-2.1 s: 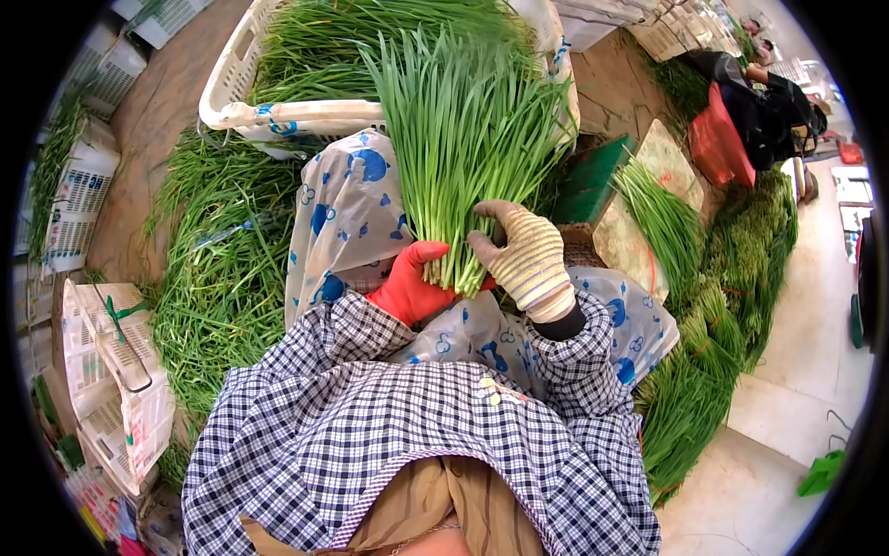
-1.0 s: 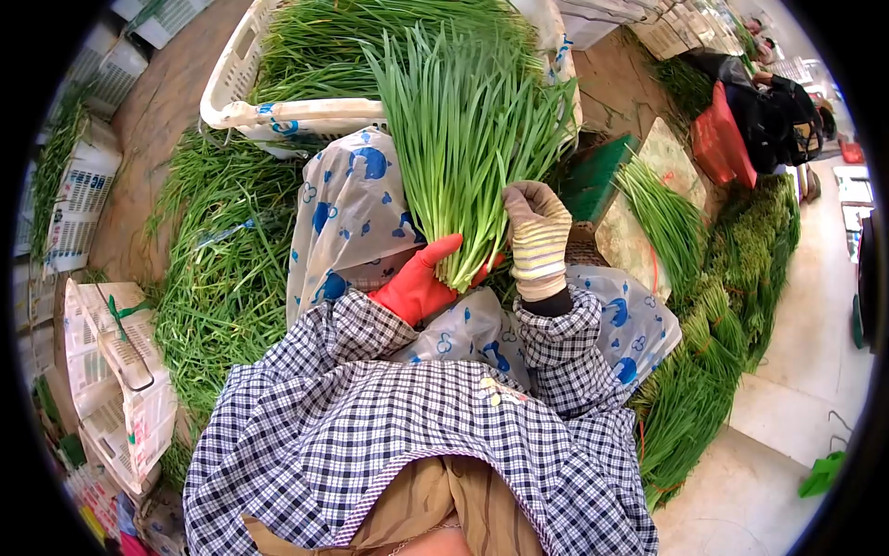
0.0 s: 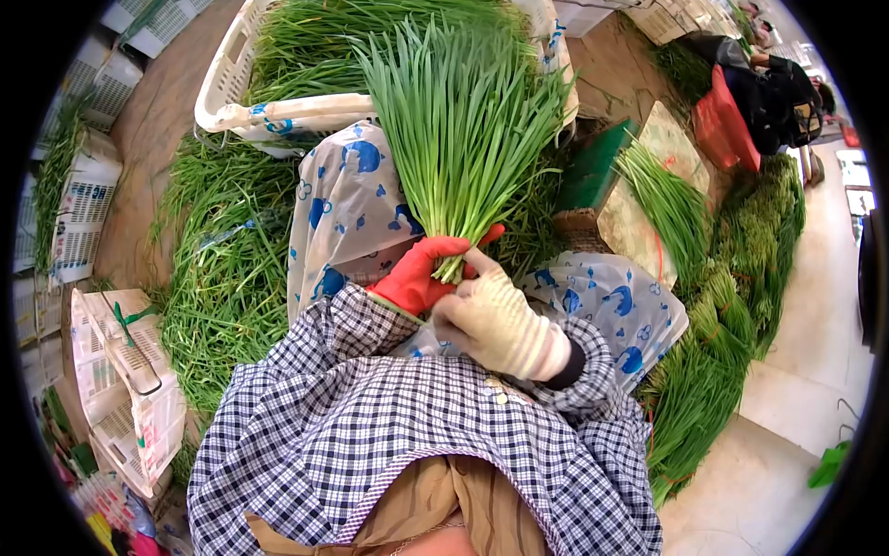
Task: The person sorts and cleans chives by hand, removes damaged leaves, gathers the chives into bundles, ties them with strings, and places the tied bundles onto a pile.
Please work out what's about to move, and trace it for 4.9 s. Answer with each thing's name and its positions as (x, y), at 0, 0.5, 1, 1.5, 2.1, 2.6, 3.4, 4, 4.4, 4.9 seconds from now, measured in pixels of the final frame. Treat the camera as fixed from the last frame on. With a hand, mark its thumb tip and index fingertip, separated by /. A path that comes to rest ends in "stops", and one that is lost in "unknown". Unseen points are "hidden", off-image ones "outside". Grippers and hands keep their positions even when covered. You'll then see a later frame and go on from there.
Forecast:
left hand: (462, 246)/(495, 230) (459, 241)/(477, 242) (467, 260)/(482, 241) (452, 233)/(501, 224) (472, 237)/(492, 235) (469, 234)/(488, 228) (471, 238)/(504, 224) (459, 237)/(480, 232) stops
right hand: (444, 329)/(451, 325) (506, 288)/(504, 231) (452, 279)/(475, 238) (455, 270)/(458, 263) (457, 272)/(461, 270) (495, 313)/(495, 283) (482, 269)/(493, 257) (488, 248)/(495, 236) (485, 285)/(490, 259) (490, 264)/(486, 253)

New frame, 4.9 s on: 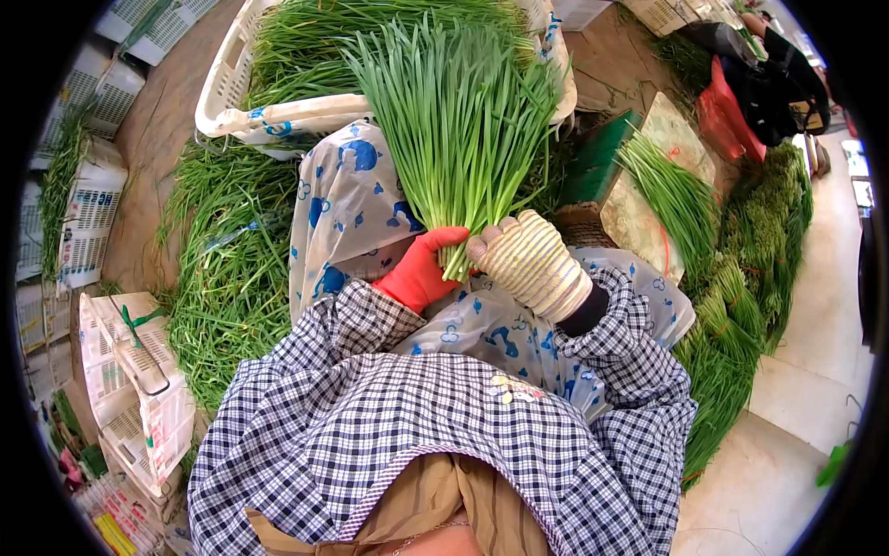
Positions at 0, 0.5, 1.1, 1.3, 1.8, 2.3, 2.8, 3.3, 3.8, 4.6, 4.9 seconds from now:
bunch of green chives: (453, 136) (457, 133) (467, 133) (473, 130) (509, 70) (692, 168) (847, 307) (697, 212) (692, 218) (687, 214) (688, 211)
left hand: (452, 231)/(483, 224) (469, 232)/(497, 230) (481, 230)/(510, 231) (468, 243)/(474, 231) outside outside unknown
right hand: (486, 259)/(483, 248) (476, 292)/(483, 265) (469, 289)/(479, 262) (510, 285)/(506, 243) (722, 210)/(729, 191) (600, 66)/(751, 26) unknown

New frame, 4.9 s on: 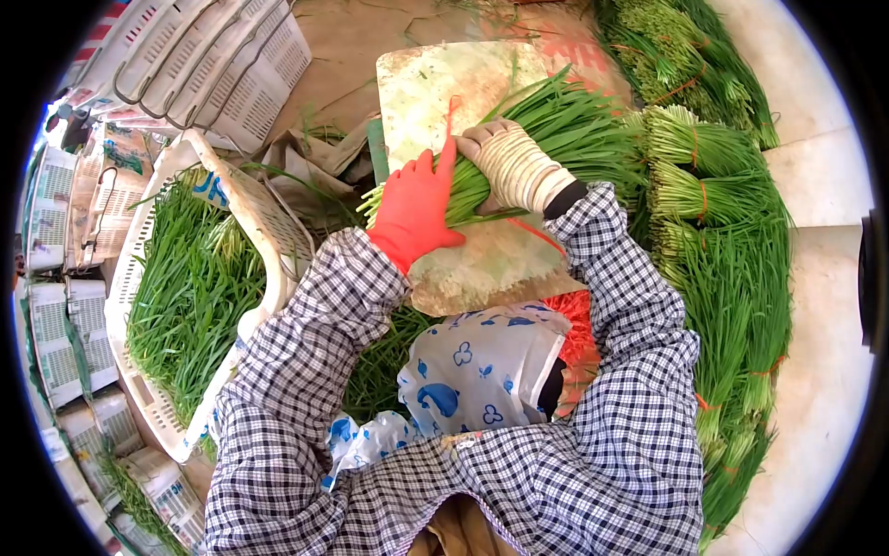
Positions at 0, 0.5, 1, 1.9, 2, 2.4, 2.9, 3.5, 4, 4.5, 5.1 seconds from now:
bunch of green chives: (521, 156) (522, 155) (523, 156) (523, 159) (522, 158) (522, 159) (523, 160) (512, 163) (493, 167) stops
red tying string: (536, 234) (524, 221) (484, 262) (475, 236) (476, 239) hidden hidden hidden (500, 271) stops
left hand: (463, 234)/(448, 141) (453, 219)/(443, 134) (457, 216)/(444, 131) (459, 220)/(447, 130) (456, 221)/(445, 130) (454, 215)/(446, 131) (453, 207)/(453, 128) (440, 191)/(434, 116) (385, 230)/(386, 226) (387, 233)/(387, 230) (384, 226)/(403, 226)
right hand: (489, 209)/(457, 139) (540, 240)/(547, 229) (498, 311)/(508, 298) (453, 270)/(460, 265) (438, 288)/(444, 289) (450, 264)/(448, 240) (419, 237)/(426, 223) (442, 236)/(438, 223) (469, 209)/(447, 125) (454, 195)/(441, 126) (451, 202)/(446, 130)

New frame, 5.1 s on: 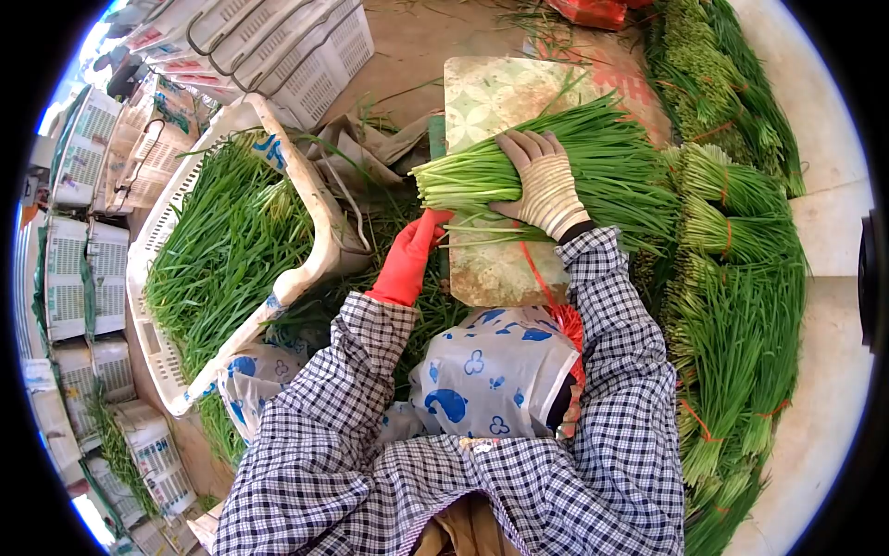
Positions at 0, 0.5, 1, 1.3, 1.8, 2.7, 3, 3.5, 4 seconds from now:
bunch of green chives: (545, 172) (548, 172) (540, 177) (560, 175) (550, 192) (521, 186) (516, 204) hidden hidden
left hand: (434, 213)/(450, 218) (432, 225)/(435, 226) (412, 196)/(376, 163) (509, 218)/(481, 141) (495, 233)/(505, 166) (485, 233)/(497, 164) (499, 238)/(478, 157) (167, 357)/(154, 351) (168, 380)/(161, 372)
right hand: (498, 203)/(503, 134) (498, 204)/(507, 140) (504, 211)/(501, 143) (511, 240)/(505, 155) (505, 145)/(521, 115) (482, 128)/(480, 99) (511, 140)/(516, 118) (191, 341)/(156, 314) (234, 342)/(210, 335)

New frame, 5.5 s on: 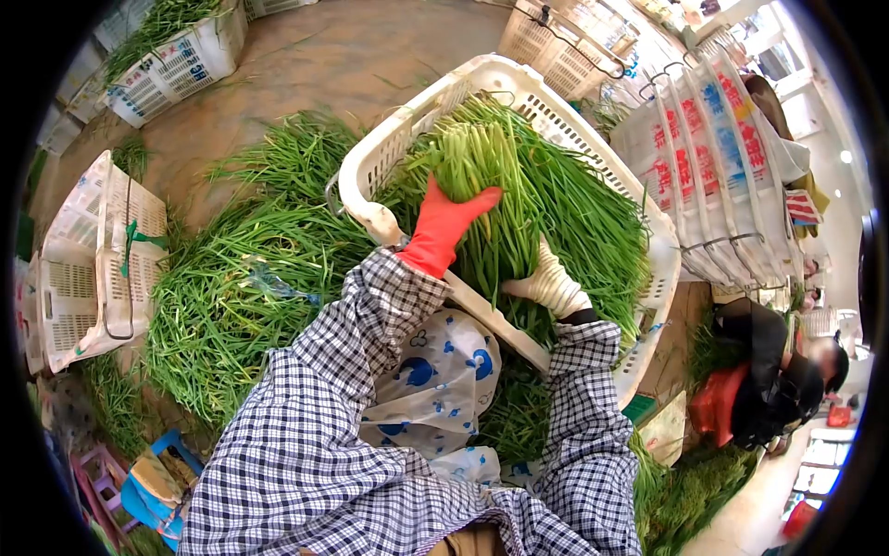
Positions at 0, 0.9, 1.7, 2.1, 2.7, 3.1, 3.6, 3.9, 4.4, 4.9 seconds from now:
bunch of untrimmed chives: (489, 202) (522, 227) (724, 456) (641, 498) (560, 477) (507, 457) (512, 437) (585, 442) (571, 397) (566, 419)
left hand: (495, 195)/(461, 163) (532, 276)/(530, 200) (621, 513)/(673, 426) (623, 511)/(652, 456) (570, 462)/(579, 460) (528, 440)/(526, 429) (528, 421)/(526, 409) (574, 468)/(577, 435) (528, 475)/(533, 429) (440, 498)/(459, 465)
right hand: (507, 271)/(528, 219) (491, 213)/(500, 155) (821, 394)/(826, 349) (733, 411)/(738, 379) (568, 498)/(573, 468) (519, 446)/(518, 432) (531, 426)/(526, 415) (563, 473)/(601, 446) (552, 428)/(564, 404) (662, 400)/(643, 355)

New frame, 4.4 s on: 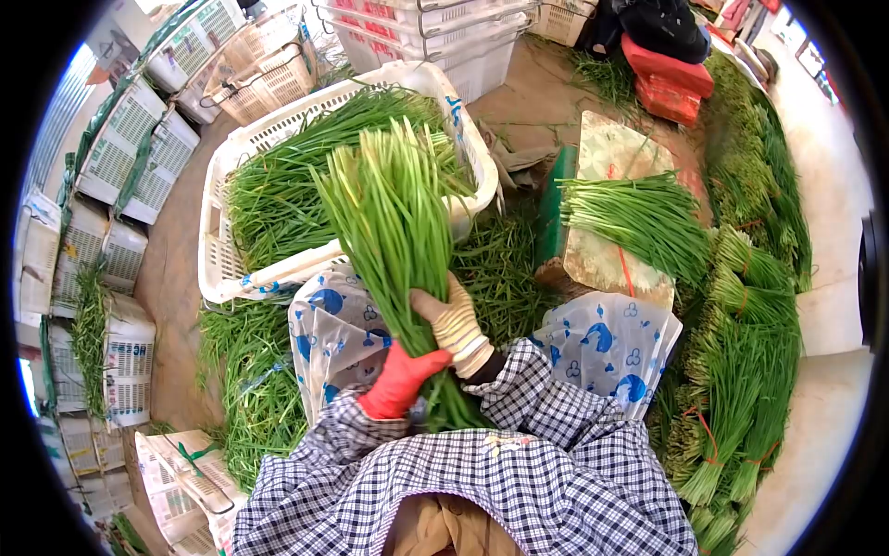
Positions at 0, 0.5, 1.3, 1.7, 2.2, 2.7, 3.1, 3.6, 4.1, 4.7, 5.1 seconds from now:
bunch of untrimmed chives: (403, 257) (348, 285) (359, 285) (313, 277) (334, 278) (355, 275) (362, 284) (366, 284) (376, 292) (372, 324) (384, 330)
left hand: (447, 351)/(429, 308) (339, 429)/(358, 393) (323, 453)/(344, 423) (312, 421)/(337, 388) (331, 415)/(350, 360) (351, 404)/(345, 347) (346, 402)/(331, 345) (351, 395)/(320, 338) (338, 392)/(314, 337) (306, 380)/(323, 345) (309, 375)/(330, 346)
right hand: (408, 295)/(414, 265) (438, 164)/(376, 168) (510, 51)/(506, 56) (466, 262)/(440, 204) (423, 200)/(424, 172) (397, 224)/(405, 207) (560, 206)/(532, 185) (480, 173)/(464, 180) (461, 171)/(448, 172) (498, 233)/(496, 231) (449, 243)/(453, 239)

